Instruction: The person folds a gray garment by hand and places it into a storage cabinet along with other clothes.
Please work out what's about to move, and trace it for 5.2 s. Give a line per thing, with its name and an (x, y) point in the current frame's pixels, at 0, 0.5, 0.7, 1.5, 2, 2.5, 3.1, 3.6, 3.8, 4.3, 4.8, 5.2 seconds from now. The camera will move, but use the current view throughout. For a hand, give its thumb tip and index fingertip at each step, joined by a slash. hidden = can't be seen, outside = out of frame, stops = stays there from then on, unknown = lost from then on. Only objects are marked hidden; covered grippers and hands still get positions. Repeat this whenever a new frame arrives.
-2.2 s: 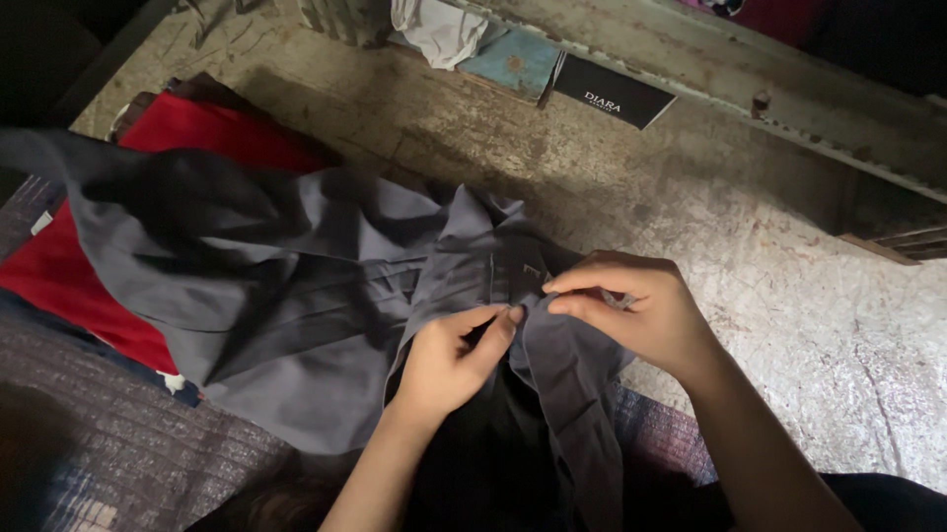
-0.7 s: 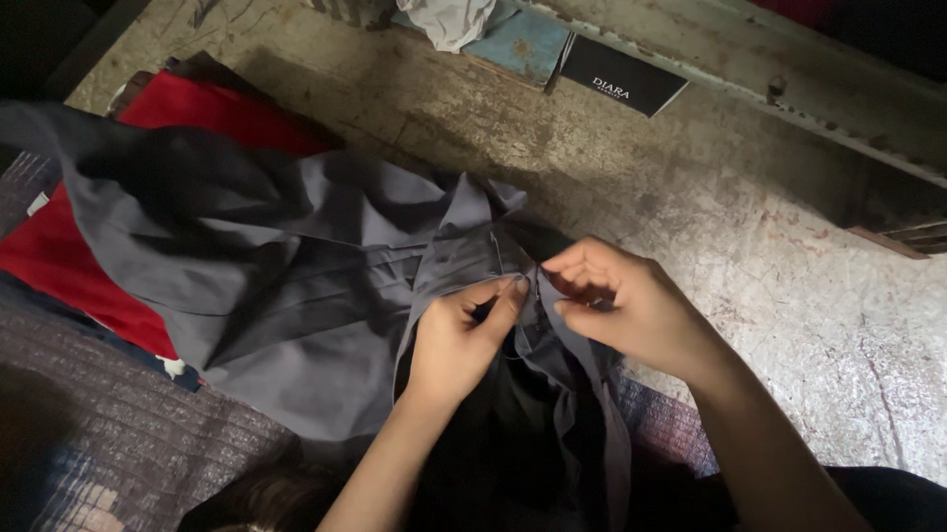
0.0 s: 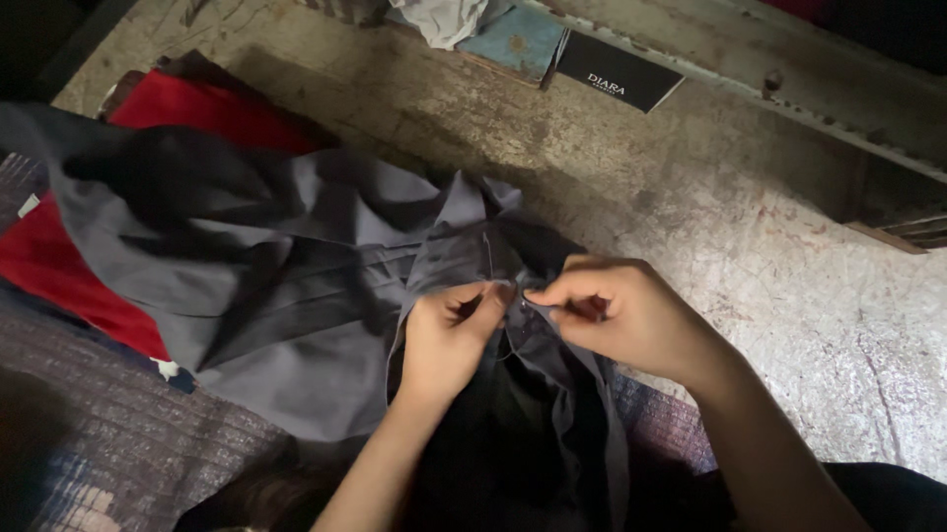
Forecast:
gray pleated skirt: (355, 284) (351, 288) (347, 286) (349, 286) (345, 287) (344, 286) (388, 312) outside hidden hidden hidden hidden
left hand: (503, 291)/(508, 296) (505, 286)/(500, 293) (508, 284)/(503, 287) (506, 279)/(497, 306) (488, 273)/(492, 288) (491, 290)/(505, 293) (499, 352)/(459, 289) unknown
right hand: (554, 325)/(527, 303) (534, 322)/(538, 311) (526, 318)/(548, 314) (535, 306)/(527, 288) (529, 304)/(514, 288) (534, 307)/(520, 241) (621, 231)/(622, 202) unknown

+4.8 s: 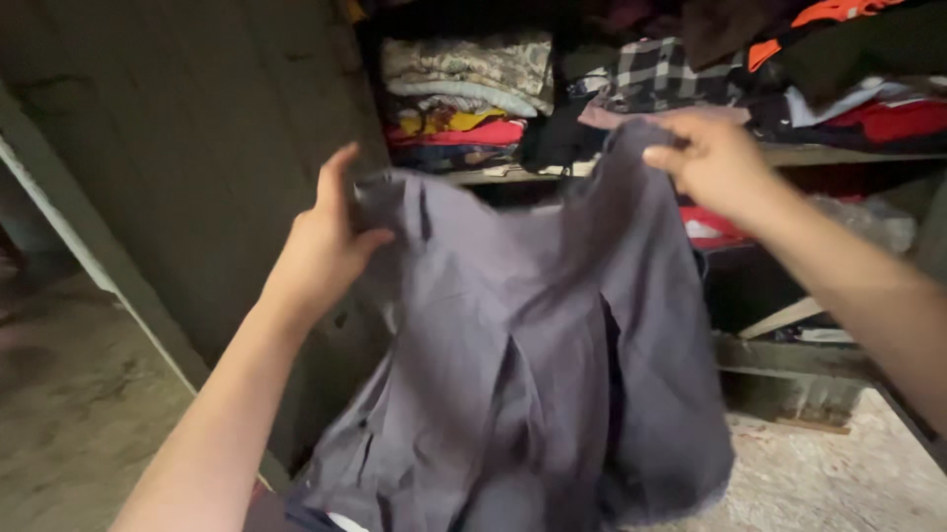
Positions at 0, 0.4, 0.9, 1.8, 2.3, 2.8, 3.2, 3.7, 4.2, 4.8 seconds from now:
gray pleated skirt: (533, 362) (508, 291) (498, 286) (536, 415) (529, 508) outside outside outside outside outside
left hand: (390, 235)/(351, 142) (320, 171)/(296, 161) (238, 134)/(247, 128) unknown
right hand: (644, 156)/(639, 127) (691, 91)/(694, 72) (770, 65)/(767, 50) (796, 278)/(776, 270) outside outside (602, 516)/(590, 516) (580, 499)/(567, 483) (585, 496)/(573, 491) outside

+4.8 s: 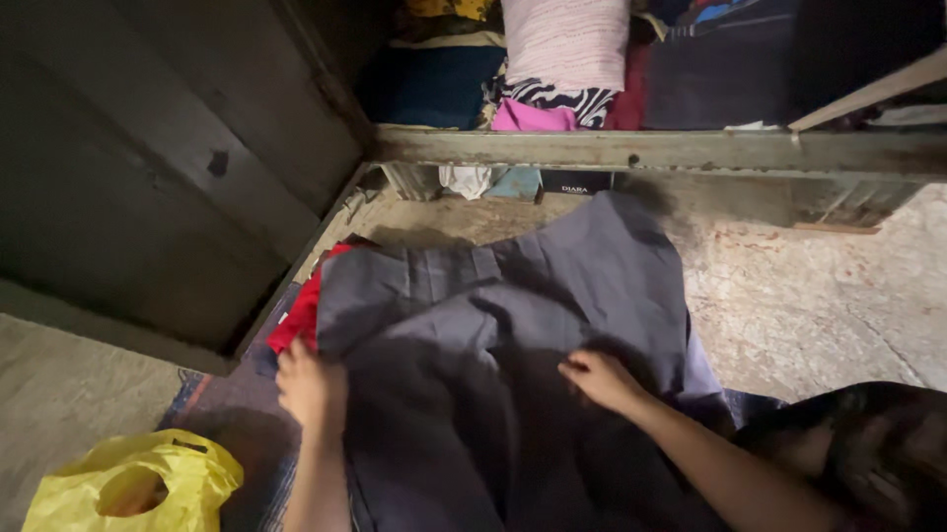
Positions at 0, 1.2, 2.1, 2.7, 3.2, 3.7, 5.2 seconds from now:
gray pleated skirt: (511, 384) (497, 355) (513, 407) (511, 404) (513, 402) (509, 401) (503, 417)
left hand: (330, 350)/(302, 335) (411, 250)/(386, 230) outside/(507, 501) (416, 352)/(397, 351) (402, 341)/(394, 337) (403, 338)/(399, 335) (483, 410)/(472, 395)
right hand: (561, 368)/(566, 375) (551, 342)/(577, 392) (483, 495)/(464, 473) (458, 509)/(481, 496) (450, 503)/(469, 487) (440, 479)/(457, 456) (528, 437)/(545, 445)

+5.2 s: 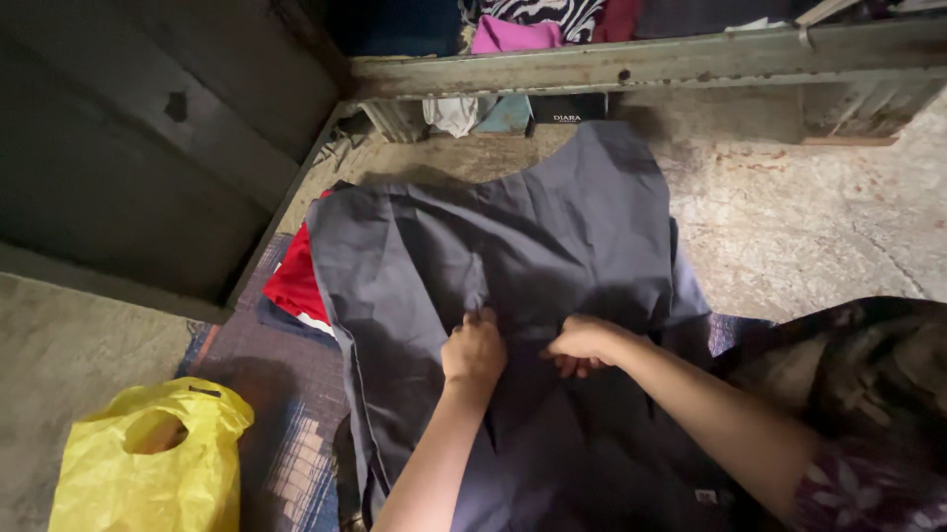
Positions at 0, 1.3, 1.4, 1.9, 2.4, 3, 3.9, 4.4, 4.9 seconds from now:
gray pleated skirt: (518, 340) (520, 335) (520, 336) (521, 342) (514, 312) (512, 297) (511, 300) (517, 280) (513, 301)
left hand: (497, 333)/(486, 319) (492, 303)/(484, 304) (489, 299)/(483, 294) (513, 349)/(490, 335) (500, 255)/(491, 247) (479, 211)/(473, 213) (481, 208)/(470, 208) (450, 145)/(449, 160) (538, 314)/(521, 277)
right hand: (544, 357)/(561, 365) (551, 307)/(556, 303) (550, 300)/(550, 299) (563, 283)/(564, 282) (577, 263)/(575, 254) (557, 260)/(558, 255) (565, 246)/(559, 241) (566, 245)/(567, 244) (652, 225)/(662, 203)

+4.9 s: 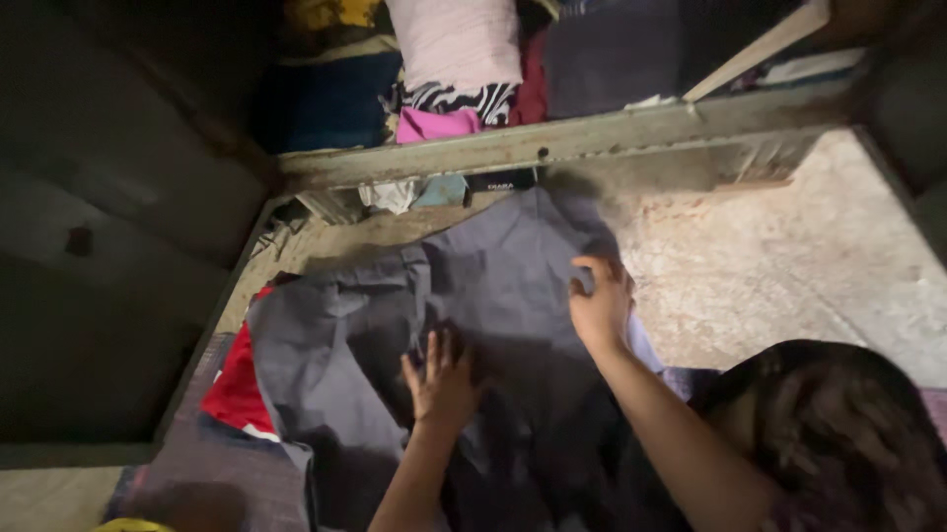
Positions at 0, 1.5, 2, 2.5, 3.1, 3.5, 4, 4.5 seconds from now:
gray pleated skirt: (459, 377) (476, 392) (471, 409) (449, 422) (465, 344) (478, 338) (472, 342) (467, 353)
left hand: (486, 384)/(466, 348) (482, 277)/(476, 253) outside outside (363, 400)/(366, 396) (511, 324)/(474, 328) (493, 349)/(498, 357) (467, 339)/(468, 342)
right hand: (576, 283)/(581, 262) (615, 253)/(640, 226) outside outside/(621, 515) (554, 317)/(553, 296) (547, 350)/(533, 317) (504, 333)/(505, 297) (502, 322)/(480, 306)

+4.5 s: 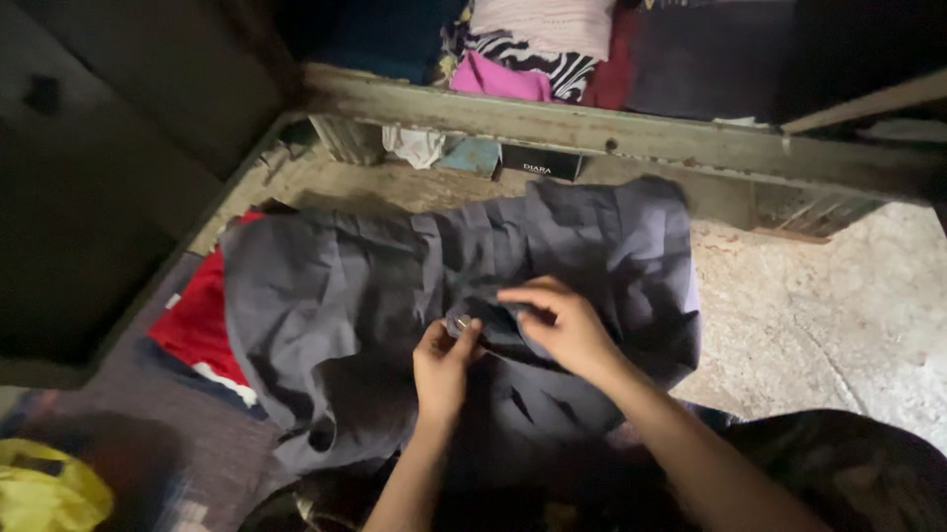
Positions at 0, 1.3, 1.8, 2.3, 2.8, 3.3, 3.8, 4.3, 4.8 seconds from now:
gray pleated skirt: (466, 337) (453, 322) (452, 319) (453, 315) (461, 318) (458, 319) (457, 315) stops
left hand: (474, 323)/(473, 326) (481, 336)/(489, 325) (502, 338)/(494, 324) (495, 330)/(490, 321) (500, 390)/(503, 361) (516, 376)/(526, 378) (516, 362)/(529, 363) (510, 381)/(528, 343) (508, 374)/(522, 338)
right hand: (525, 317)/(507, 293) (506, 379)/(505, 355) (531, 406)/(524, 393) (571, 466)/(558, 457) (543, 392)/(532, 377) (550, 388)/(549, 376) (541, 387)/(541, 375) (531, 399)/(538, 389) (534, 397)/(536, 387)

